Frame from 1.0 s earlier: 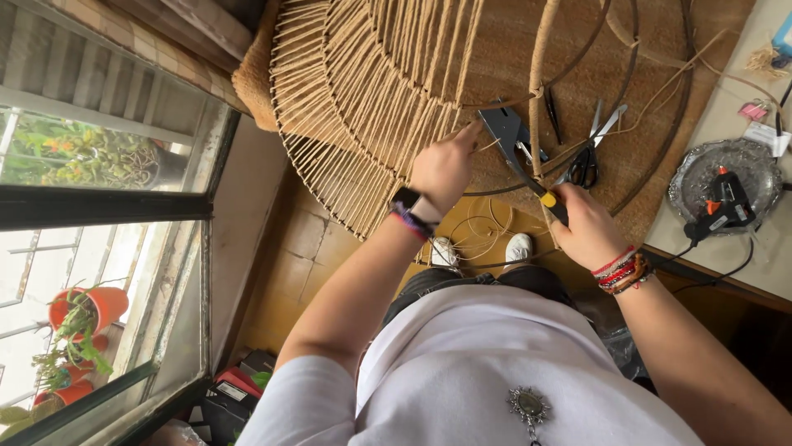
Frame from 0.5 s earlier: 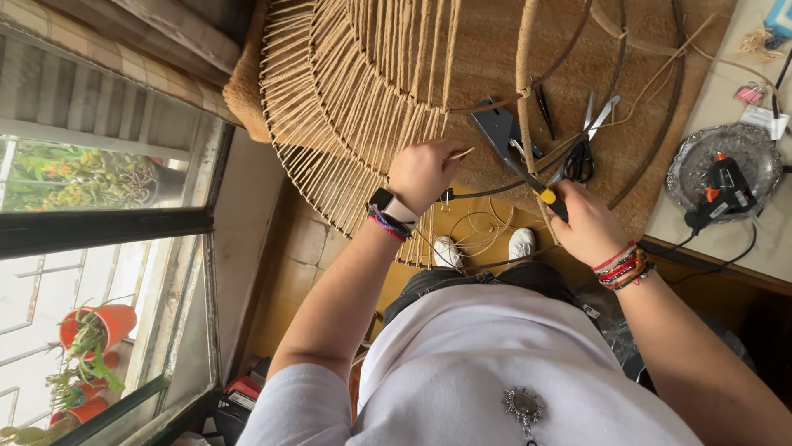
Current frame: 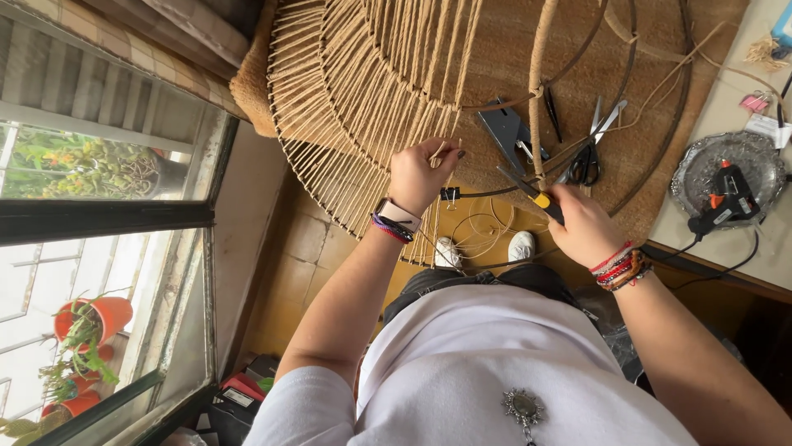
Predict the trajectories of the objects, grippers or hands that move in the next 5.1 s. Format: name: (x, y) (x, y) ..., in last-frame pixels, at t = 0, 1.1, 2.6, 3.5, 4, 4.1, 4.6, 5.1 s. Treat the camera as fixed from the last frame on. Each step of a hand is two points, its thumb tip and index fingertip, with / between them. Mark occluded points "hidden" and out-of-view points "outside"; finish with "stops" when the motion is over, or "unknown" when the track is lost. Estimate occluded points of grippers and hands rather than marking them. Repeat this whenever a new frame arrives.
pliers with black and yellow handles: (540, 198) (539, 194) (513, 184) (506, 179) stops
loose strand of jute twine: (441, 154) (441, 155) (443, 186) (441, 190) (442, 191) (443, 193) (444, 188) (438, 186)
left hand: (454, 154)/(457, 148) (457, 155)/(461, 151) (470, 186)/(465, 184) (469, 190)/(464, 189) (465, 192)/(460, 188) (467, 197)/(462, 189) (468, 186)/(469, 177) (472, 184)/(464, 186)
right hand: (552, 218)/(546, 197) (552, 212)/(544, 184) (537, 197)/(524, 174) (533, 187)/(517, 168) (533, 186)/(517, 165) (537, 186)/(525, 170) stops

